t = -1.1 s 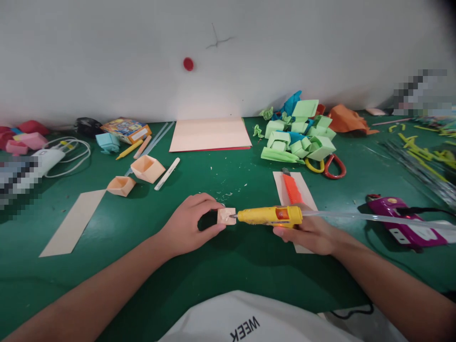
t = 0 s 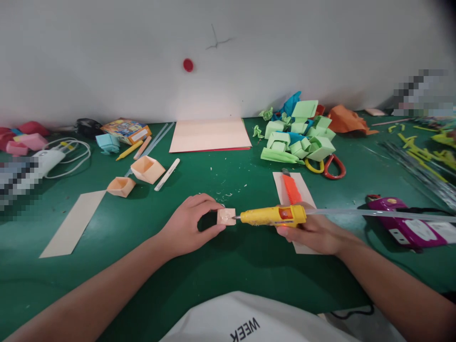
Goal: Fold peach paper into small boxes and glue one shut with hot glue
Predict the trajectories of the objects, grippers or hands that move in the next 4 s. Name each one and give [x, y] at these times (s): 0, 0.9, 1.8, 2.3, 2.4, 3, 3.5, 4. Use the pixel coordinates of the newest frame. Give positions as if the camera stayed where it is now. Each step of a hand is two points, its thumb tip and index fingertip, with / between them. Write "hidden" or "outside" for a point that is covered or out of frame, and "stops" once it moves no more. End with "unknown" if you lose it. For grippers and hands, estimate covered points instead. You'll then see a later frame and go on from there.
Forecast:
yellow hot glue gun: [275, 217] [276, 218] [266, 196] [259, 187] [258, 188] [248, 185] [247, 180] [247, 180]
stacked peach paper box piece: [227, 217] [226, 216] [226, 218] [226, 215] [226, 214] [216, 205] [233, 207] [247, 207]
left hand: [223, 224]/[225, 211] [222, 225]/[224, 212] [223, 226]/[224, 213] [223, 223]/[221, 209] [223, 223]/[220, 209] [215, 213]/[211, 200] [227, 217]/[225, 199] [235, 215]/[237, 195]
right hand: [276, 228]/[280, 233] [277, 230]/[279, 234] [278, 208]/[273, 193] [267, 196]/[265, 183] [266, 198]/[263, 184] [255, 193]/[254, 181] [234, 223]/[226, 197] [245, 210]/[235, 202]

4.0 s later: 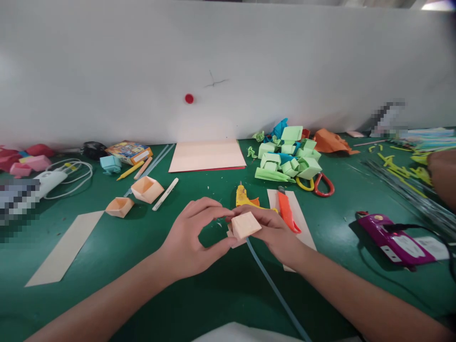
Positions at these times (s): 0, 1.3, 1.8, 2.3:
stacked peach paper box piece: [244, 227] [256, 221] stops
right hand: [242, 230]/[232, 222] [255, 215]/[247, 215] [252, 215]/[244, 221] [250, 217]/[249, 228]

